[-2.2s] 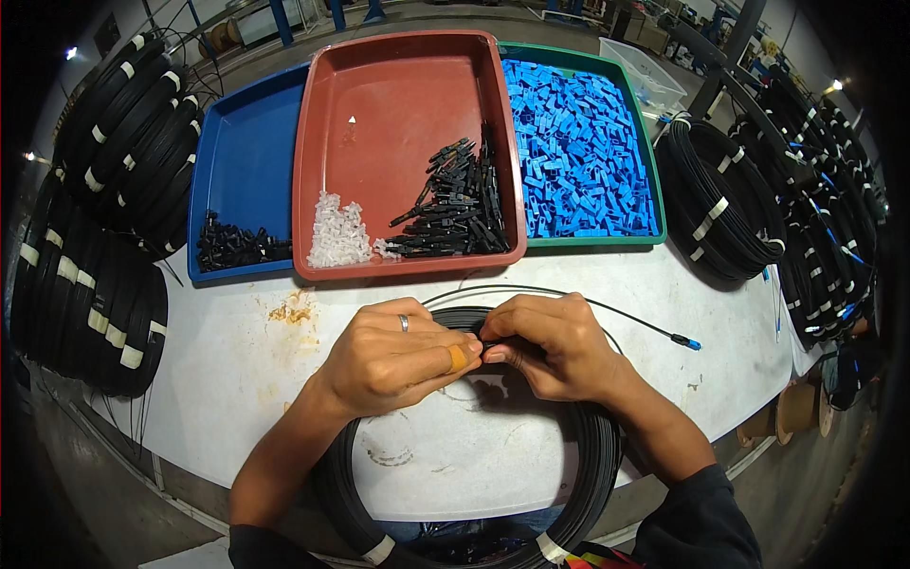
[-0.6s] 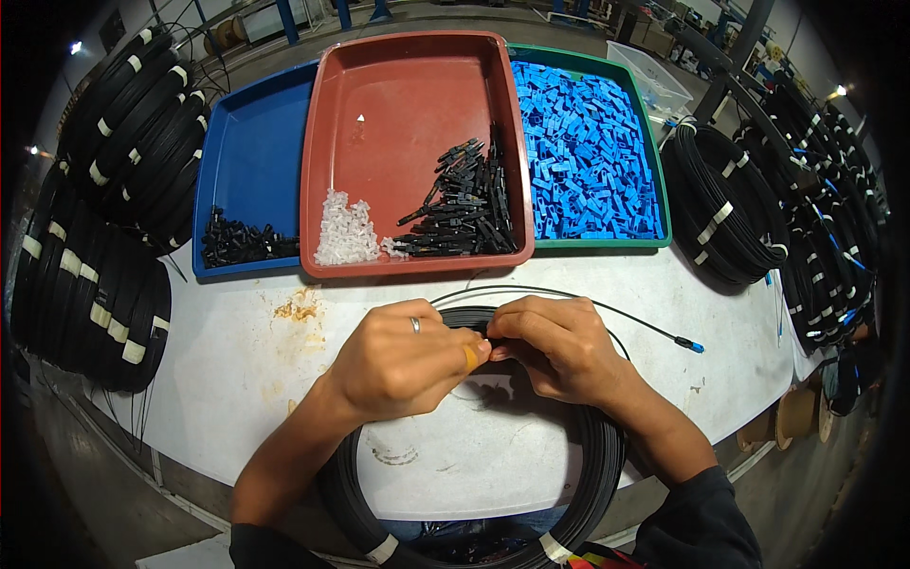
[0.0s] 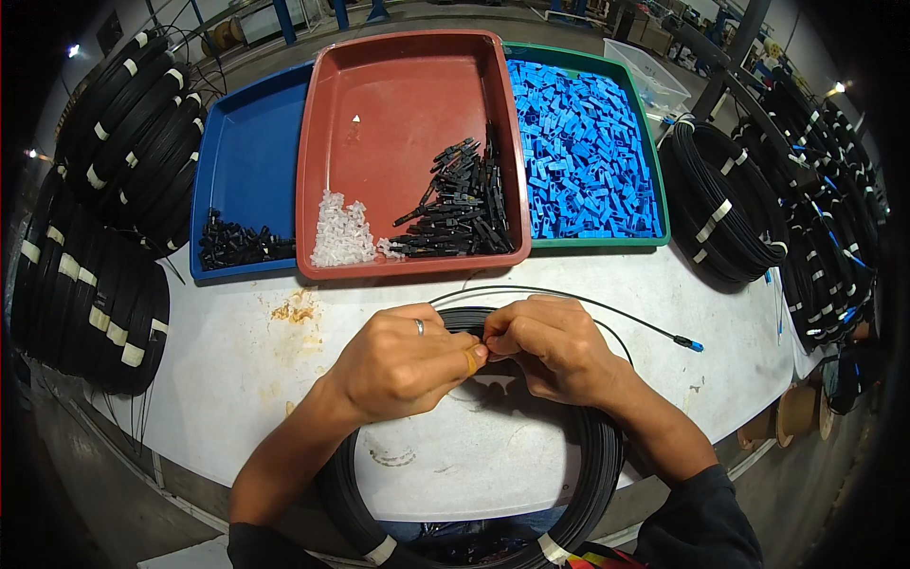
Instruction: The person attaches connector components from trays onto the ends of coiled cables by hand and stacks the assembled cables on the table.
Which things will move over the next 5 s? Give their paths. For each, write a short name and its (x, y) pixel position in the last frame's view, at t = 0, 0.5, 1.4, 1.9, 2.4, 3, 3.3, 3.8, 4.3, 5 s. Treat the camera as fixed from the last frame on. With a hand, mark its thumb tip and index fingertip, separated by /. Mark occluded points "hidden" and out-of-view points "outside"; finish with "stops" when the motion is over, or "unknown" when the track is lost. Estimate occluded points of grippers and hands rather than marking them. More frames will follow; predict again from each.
left hand: (476, 361)/(468, 362) (475, 362)/(465, 352) (478, 358)/(466, 355) (480, 349)/(473, 342) (473, 346)/(476, 346) (479, 349)/(473, 345) (475, 345)/(472, 348) (477, 345)/(470, 339) (475, 339)/(468, 340) (472, 345)/(463, 351)
right hand: (508, 361)/(507, 346) (505, 361)/(504, 349) (509, 358)/(507, 346) (504, 351)/(507, 340) stops

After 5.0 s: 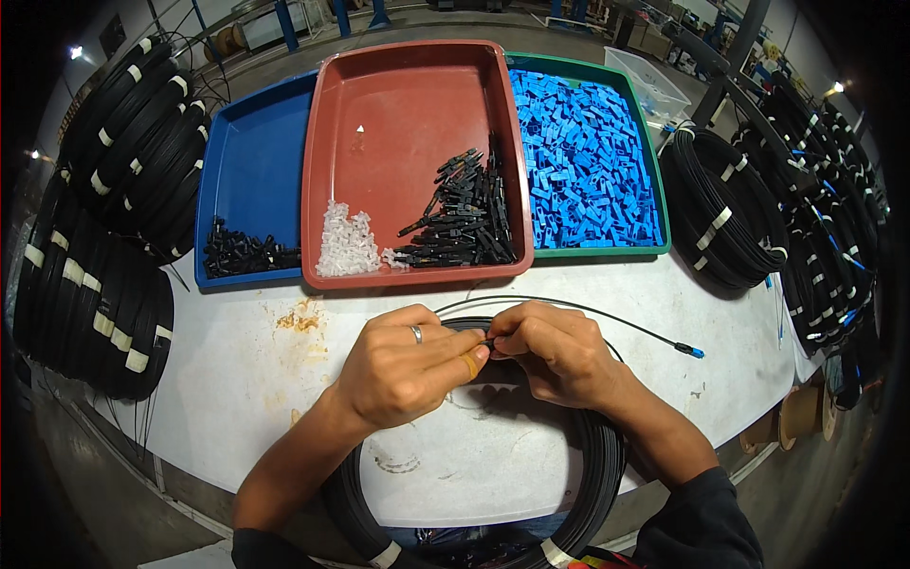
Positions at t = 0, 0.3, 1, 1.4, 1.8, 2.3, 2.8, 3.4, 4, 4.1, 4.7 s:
blue and black cable connector: (488, 343) (488, 346) (487, 346) (463, 344) (467, 354) (465, 341) (477, 340) (478, 348) (476, 329) (474, 322) (475, 303)
left hand: (475, 354)/(466, 360) (475, 359)/(467, 361) (480, 359)/(472, 361) (479, 355)/(469, 270) (481, 359)/(490, 300) (477, 356)/(453, 257) (466, 350)/(436, 249) (464, 357)/(455, 294) (466, 343)/(454, 271) (431, 321)/(398, 237) (350, 549)/(312, 515)
right hand: (512, 355)/(510, 348) (511, 356)/(513, 347) (512, 360)/(513, 350) (507, 357)/(513, 346) (510, 358)/(511, 348) (499, 340)/(519, 314) (515, 332)/(559, 278) (513, 335)/(554, 290) (506, 325)/(533, 286) (506, 325)/(529, 290) (501, 387)/(505, 287)

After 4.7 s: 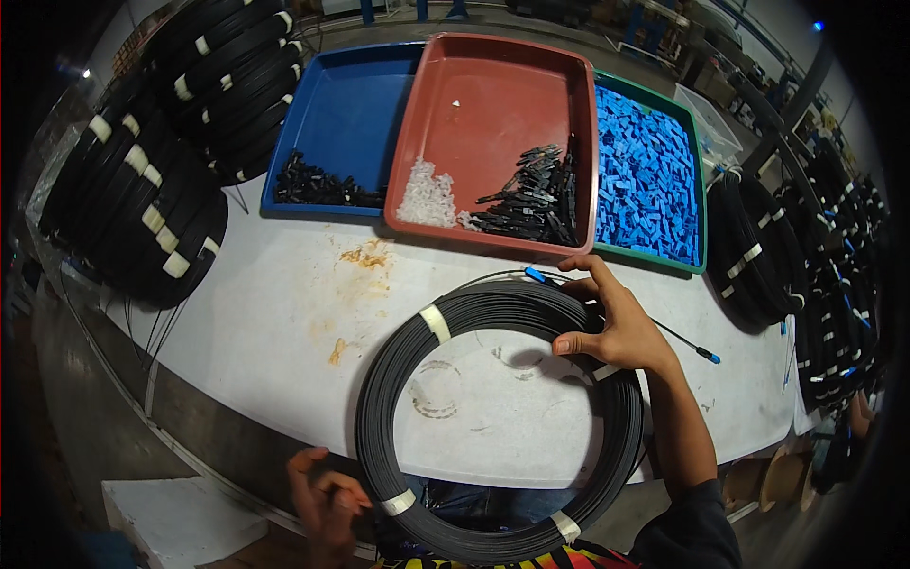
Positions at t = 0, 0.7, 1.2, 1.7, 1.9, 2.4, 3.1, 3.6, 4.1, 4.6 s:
black cable coil with blue connectors: (499, 421) (413, 394) (529, 465) (556, 459) (489, 423) (504, 428) (507, 425) (508, 424) (497, 430) (509, 427)
blue and black cable connector: (539, 275) (693, 202) (720, 382) (750, 323) (765, 286) (544, 286) (524, 253) hidden hidden hidden
left hand: (358, 492)/(325, 452) (331, 527)/(252, 458) (412, 539)/outside (392, 536)/(344, 500) (378, 537)/(255, 483) (408, 505)/(370, 457) (380, 425)/(330, 344) (498, 284)/(522, 272) (490, 281)/(510, 271) (459, 339)/(486, 288)
right hand: (547, 354)/(565, 268) (575, 332)/(676, 175) (578, 350)/(674, 260) (656, 345)/(709, 247) (646, 362)/(698, 203) (549, 360)/(572, 253) (555, 302)/(559, 246) (600, 310)/(588, 281) (598, 301)/(608, 284) (640, 427)/(645, 380)

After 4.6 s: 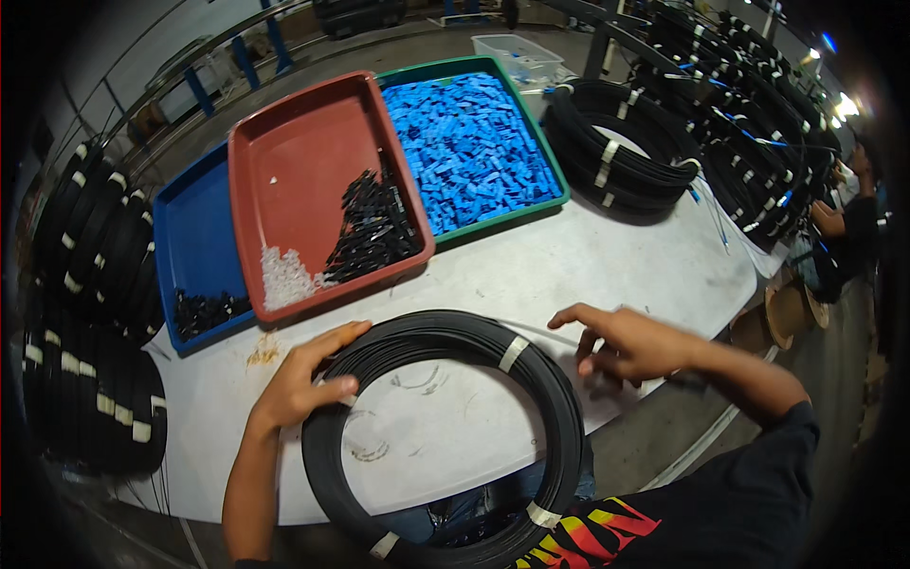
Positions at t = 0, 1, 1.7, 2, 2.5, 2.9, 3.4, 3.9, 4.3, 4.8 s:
black cable coil with blue connectors: (444, 438) (523, 395) (637, 137) (628, 133) (623, 130) (624, 128) (625, 126) (621, 130) (619, 130) (628, 124)
left hand: (353, 388)/(362, 329) (392, 420)/(377, 308) (568, 91)/(565, 67) (563, 88)/(564, 65) (558, 83)/(562, 61) (563, 77)/(556, 56) (563, 75)/(551, 58) (509, 86)/(524, 70) (502, 82)/(514, 69) (576, 84)/(553, 57)
right hand: (575, 375)/(558, 329) (610, 425)/(632, 355) (704, 146)/(705, 126) (692, 142)/(692, 126) (688, 141)/(687, 124) (688, 138)/(691, 117) (686, 144)/(693, 120) (687, 142)/(690, 123) (685, 142)/(688, 124) (692, 138)/(696, 129)

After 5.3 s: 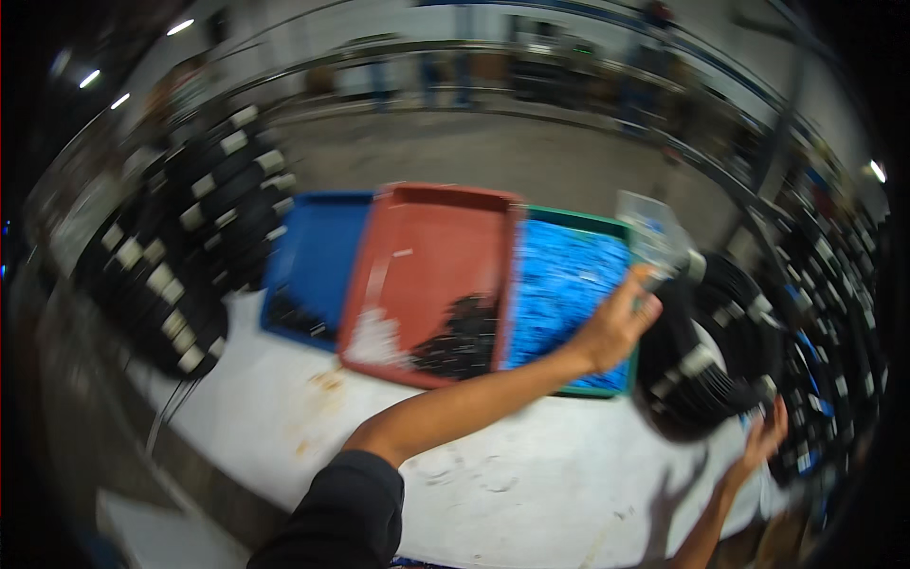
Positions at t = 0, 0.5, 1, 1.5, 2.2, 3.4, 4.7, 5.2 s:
black taped cable coil: hidden (202, 142) (202, 142) (202, 148) (205, 106) (408, 500) (425, 512) (414, 509)
left hand: (651, 301)/(644, 270) (169, 441)/(174, 421) (96, 358)/(98, 335) (173, 147)/(157, 158) (152, 131)/(142, 138) (328, 488)/(326, 450) (382, 456)/(390, 459) (371, 490)/(373, 448)
right hand: (758, 413)/(776, 395) (380, 421)/(384, 401) (178, 240)/(192, 230) (236, 104)/(282, 92) (239, 84)/(275, 46) (482, 484)/(505, 440) (365, 377)/(374, 375) (406, 386)/(414, 386)

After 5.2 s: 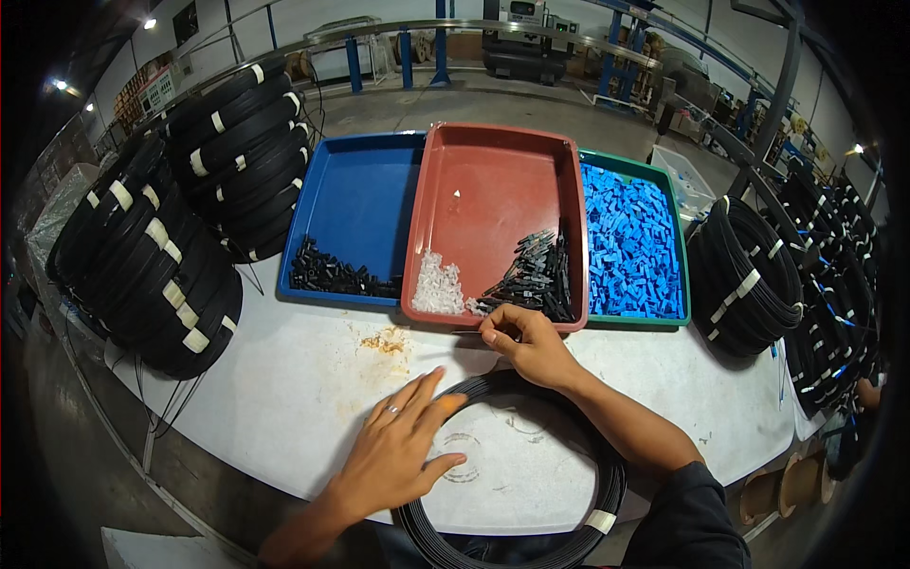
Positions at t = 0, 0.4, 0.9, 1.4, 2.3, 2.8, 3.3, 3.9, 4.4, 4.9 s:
black taped cable coil: (510, 477) (507, 478) (506, 465) (495, 450) (493, 440) (493, 446) (508, 453) stops
small black connector boot: hidden hidden hidden hidden (327, 241) (321, 252) (387, 291) (509, 359) hidden hidden
left hand: (465, 463)/(464, 410) (430, 449)/(454, 411) (441, 430)/(465, 368) (416, 385)/(422, 373) (311, 239)/(330, 232) (319, 251)/(325, 243) (397, 288)/(397, 279) (508, 369)/(506, 358) (356, 286)/(374, 282) (333, 256)/(339, 249)
right hand: (484, 333)/(489, 334) (465, 341)/(469, 343) (487, 347)/(489, 346) (491, 363)/(487, 355) (500, 366)/(497, 359) (501, 359)/(499, 353) (537, 347)/(539, 344) (536, 362)/(536, 356) (544, 367)/(544, 362) (549, 365)/(555, 363)

